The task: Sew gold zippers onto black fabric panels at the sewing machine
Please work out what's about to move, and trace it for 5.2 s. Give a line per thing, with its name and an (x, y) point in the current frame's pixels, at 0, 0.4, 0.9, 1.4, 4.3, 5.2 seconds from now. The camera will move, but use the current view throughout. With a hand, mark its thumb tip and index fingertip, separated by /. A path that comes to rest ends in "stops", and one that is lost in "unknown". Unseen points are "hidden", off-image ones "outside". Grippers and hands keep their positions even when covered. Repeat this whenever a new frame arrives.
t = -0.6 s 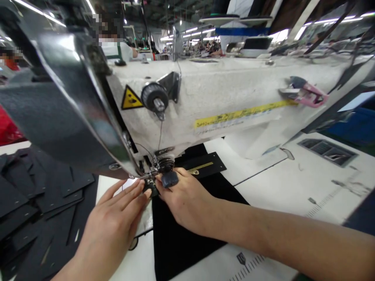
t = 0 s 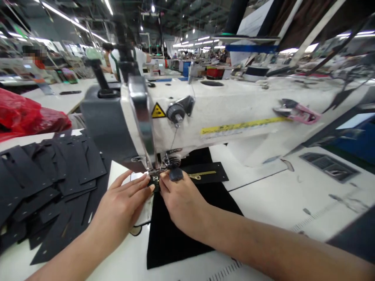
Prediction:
black fabric panel with gold zipper: (182, 230) (184, 222) (182, 217) (183, 214) (209, 227) (211, 248)
black slotted zipper facing strip: (190, 176) (190, 170) (188, 169) (187, 169) hidden outside
left hand: (148, 194)/(156, 191) (149, 189)/(156, 188) (150, 185)/(154, 187) (149, 185)/(153, 189) (161, 269)/(168, 241) (185, 266)/(180, 203)
right hand: (164, 192)/(157, 183) (169, 189)/(157, 181) (168, 184)/(157, 180) (166, 184)/(157, 184) (195, 233)/(178, 217) (200, 201)/(194, 193)

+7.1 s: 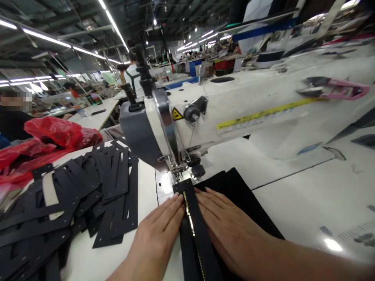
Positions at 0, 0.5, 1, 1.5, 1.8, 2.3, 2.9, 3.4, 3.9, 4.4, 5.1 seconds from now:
black fabric panel with gold zipper: (231, 226) (228, 216) (230, 222) (220, 198) (219, 194) (219, 195) (219, 196) (218, 202) (214, 199) stops
black slotted zipper facing strip: (193, 234) (185, 220) (196, 233) (190, 212) (189, 209) (189, 211) (189, 214) (190, 222) (190, 217) (190, 212) (190, 212)
left hand: (176, 224)/(189, 209) (177, 228)/(186, 208) (177, 225)/(189, 208) (178, 201)/(186, 193) (179, 199)/(187, 190) (179, 199)/(187, 189) (178, 193)/(187, 189) (173, 198)/(183, 189) (179, 203)/(186, 199) (179, 199)/(186, 195) (178, 195)/(188, 188)
right hand: (205, 225)/(184, 203) (198, 240)/(182, 198) (204, 232)/(184, 207) (202, 211)/(178, 194) (202, 207)/(178, 190) (201, 206)/(178, 190) (198, 203)/(178, 190) (190, 196)/(182, 198) (192, 194)/(183, 202) (192, 195)/(177, 198) (187, 184)/(178, 187)

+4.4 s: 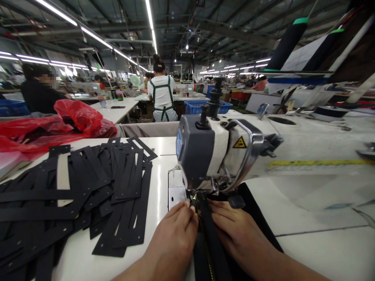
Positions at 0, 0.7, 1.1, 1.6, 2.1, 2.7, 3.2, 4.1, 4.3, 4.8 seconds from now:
black fabric panel with gold zipper: (240, 230) (236, 231) (235, 225) (245, 242) (250, 244) (250, 241) (249, 226) (239, 204) (237, 201) (237, 199)
black slotted zipper facing strip: (208, 242) (206, 242) (204, 236) (209, 246) (207, 244) (209, 238) (208, 218) (205, 204) (202, 202) (200, 205)
left hand: (197, 222)/(203, 219) (193, 216)/(205, 212) (191, 213)/(203, 208) (196, 213)/(201, 216) (189, 227)/(202, 219) (203, 244)/(207, 233) (198, 226)/(204, 217) (194, 216)/(200, 211) (191, 213)/(198, 208) (191, 215)/(199, 207)
right hand: (211, 222)/(195, 220) (209, 207)/(196, 207) (206, 203)/(195, 202) (207, 194)/(203, 204) outside outside (220, 266)/(193, 251) (208, 230)/(201, 232) (206, 224)/(201, 227) (205, 217)/(197, 218)

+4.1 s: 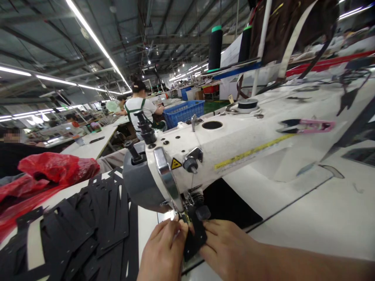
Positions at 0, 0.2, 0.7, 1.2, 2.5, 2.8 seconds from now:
black fabric panel with gold zipper: (223, 207) (221, 204) (220, 203) (220, 201) (219, 196) (219, 196)
left hand: (182, 240)/(190, 229) (181, 237)/(188, 226) (180, 240)/(188, 226) (182, 237)/(189, 229) (181, 226)/(187, 228) (181, 226)/(185, 229)
right hand: (199, 249)/(196, 253) (197, 242)/(195, 247) (196, 233)/(190, 238) (200, 237)/(192, 240) (193, 219)/(185, 221) (193, 219)/(185, 221)

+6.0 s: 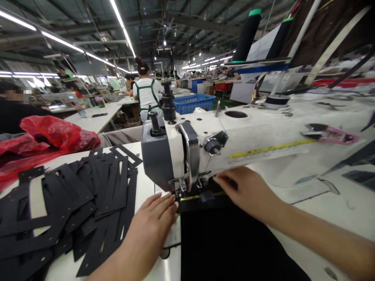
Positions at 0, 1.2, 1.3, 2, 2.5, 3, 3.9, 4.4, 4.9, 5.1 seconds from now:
black fabric panel with gold zipper: (226, 238) (220, 237) (218, 245) (222, 247) (218, 240) (217, 237) (221, 226) (210, 262) outside outside
black slotted zipper facing strip: (202, 200) (218, 192) (219, 191) (218, 192) (214, 187) (216, 187) (197, 226) (205, 236) (212, 216) (206, 223)
left hand: (174, 216)/(183, 210) (176, 212)/(182, 208) (176, 212)/(182, 207) (179, 209)/(183, 208) (174, 203)/(179, 208) (173, 202)/(177, 206) (170, 234)/(180, 226) (175, 248)/(190, 240) (193, 226)/(202, 230) (180, 221)/(191, 224)
right hand: (213, 196)/(213, 200) (191, 209)/(181, 203) (191, 211)/(181, 201) (190, 212)/(181, 201) (190, 207)/(181, 202) (189, 206)/(181, 204) (221, 260)/(206, 231) unknown

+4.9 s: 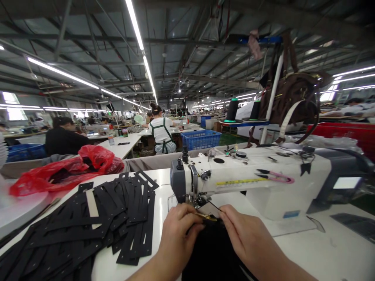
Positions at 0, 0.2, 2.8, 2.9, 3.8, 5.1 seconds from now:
black fabric panel with gold zipper: (211, 250) (207, 247) (215, 204) (218, 203) (216, 236) (218, 237)
black slotted zipper facing strip: (208, 215) (205, 217) hidden hidden hidden (196, 241)
left hand: (198, 224)/(203, 226) (191, 218)/(197, 221) unknown
right hand: (224, 215)/(221, 225) (221, 220)/(214, 225) (221, 211)/(210, 196) (221, 209)/(210, 196) (220, 206)/(215, 206) (201, 225)/(195, 219)

